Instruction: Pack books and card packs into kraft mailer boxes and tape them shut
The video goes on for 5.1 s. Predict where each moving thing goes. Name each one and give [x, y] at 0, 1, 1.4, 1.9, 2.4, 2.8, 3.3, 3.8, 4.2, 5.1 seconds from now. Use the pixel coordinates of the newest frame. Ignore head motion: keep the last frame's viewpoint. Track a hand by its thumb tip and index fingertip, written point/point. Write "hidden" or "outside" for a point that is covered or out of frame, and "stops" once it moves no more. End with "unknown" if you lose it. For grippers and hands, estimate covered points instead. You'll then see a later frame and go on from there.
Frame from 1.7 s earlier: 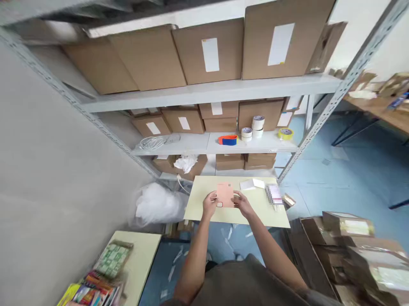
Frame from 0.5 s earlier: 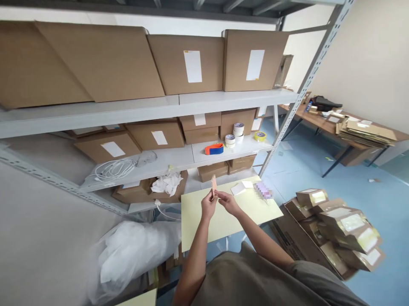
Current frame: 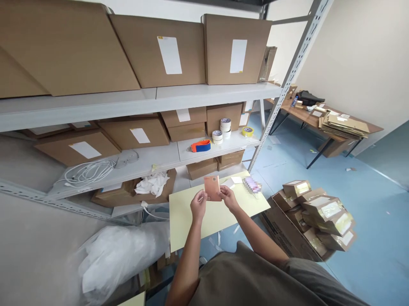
small orange card pack: [212, 188] [201, 204] [198, 205] [175, 204] stops
orange and blue tape dispenser: [201, 146] [201, 146] [201, 146] [201, 146] [201, 146] [201, 146] [199, 148] [192, 165] [208, 190] [243, 203]
right hand: [216, 193]/[214, 189] [208, 206]/[209, 202] [202, 207]/[203, 209] [181, 211]/[183, 206] [199, 193]/[194, 184] [209, 167]/[204, 158] [204, 151]/[202, 149] [196, 171]/[196, 170] [213, 194]/[212, 194] [243, 202]/[243, 201]

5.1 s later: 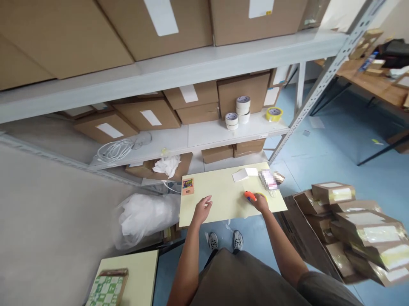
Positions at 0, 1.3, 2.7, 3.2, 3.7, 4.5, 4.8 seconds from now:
translucent white foam wrap sheet: hidden hidden [102, 226] [124, 229] [192, 218] [207, 200] [209, 202]
left hand: [212, 201]/[212, 197] [122, 237]/[122, 234] [112, 234]/[114, 231] [120, 236]/[119, 239] unknown
right hand: [252, 199]/[252, 197] [137, 225]/[136, 218] [101, 232]/[107, 229] [127, 219]/[135, 218] [212, 201]/[217, 209] [228, 195]/[226, 191] [231, 194]/[227, 191]

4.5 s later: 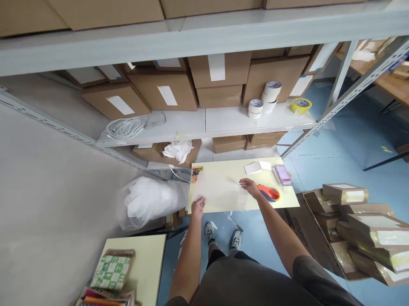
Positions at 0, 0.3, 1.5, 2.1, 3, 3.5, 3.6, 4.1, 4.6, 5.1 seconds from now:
small orange card pack: [197, 173] [197, 173] [197, 173] [194, 174] [209, 188] [216, 192] [216, 191] [213, 189] [223, 187] [228, 186]
translucent white foam wrap sheet: [220, 189] [220, 191] [224, 190] [224, 190] [224, 190] [231, 189] [232, 190] [227, 187] [232, 187] [235, 186]
left hand: [204, 195]/[202, 194] [203, 197]/[199, 191] [212, 201]/[214, 195] [191, 189]/[190, 182] [204, 196]/[205, 192] [209, 201]/[205, 196] [210, 200]/[206, 195] [211, 195]/[211, 195] [230, 197]/[229, 189] [228, 199]/[229, 192]
right hand: [243, 186]/[241, 182] [243, 186]/[239, 182] [233, 198]/[232, 191] [198, 186]/[197, 179] [210, 191]/[213, 191] [221, 199]/[219, 190] unknown

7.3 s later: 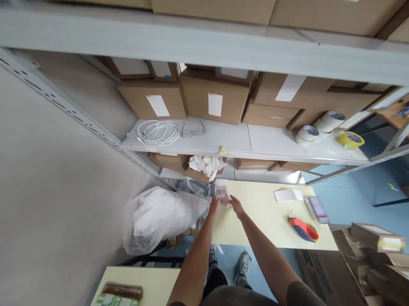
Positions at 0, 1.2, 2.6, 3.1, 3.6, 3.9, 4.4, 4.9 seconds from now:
right hand: [227, 199]/[227, 194] [319, 250]/[303, 223] outside/[244, 285] outside outside outside unknown

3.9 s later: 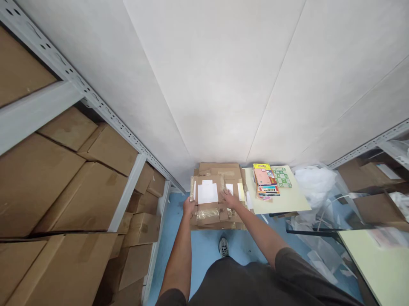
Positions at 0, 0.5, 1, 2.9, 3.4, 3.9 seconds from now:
kraft mailer box with white label: [208, 199] [216, 192] [274, 188] outside outside outside
left hand: [198, 200]/[195, 199] [203, 194]/[201, 190] [255, 185]/[250, 175] unknown
right hand: [222, 203]/[220, 193] [229, 193]/[230, 186] [293, 197]/[291, 189] [407, 287]/outside outside outside

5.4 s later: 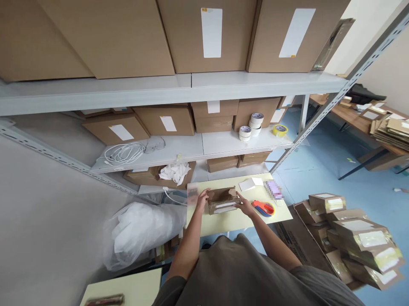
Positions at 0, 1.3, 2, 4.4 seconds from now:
orange and blue tape dispenser: [263, 208] [263, 208] [263, 208] [235, 203]
kraft mailer box with white label: [222, 201] [223, 208] [233, 201] [231, 205]
right hand: [234, 205]/[233, 198] [232, 209]/[239, 206] [247, 200]/[251, 193] [235, 209]/[236, 204]

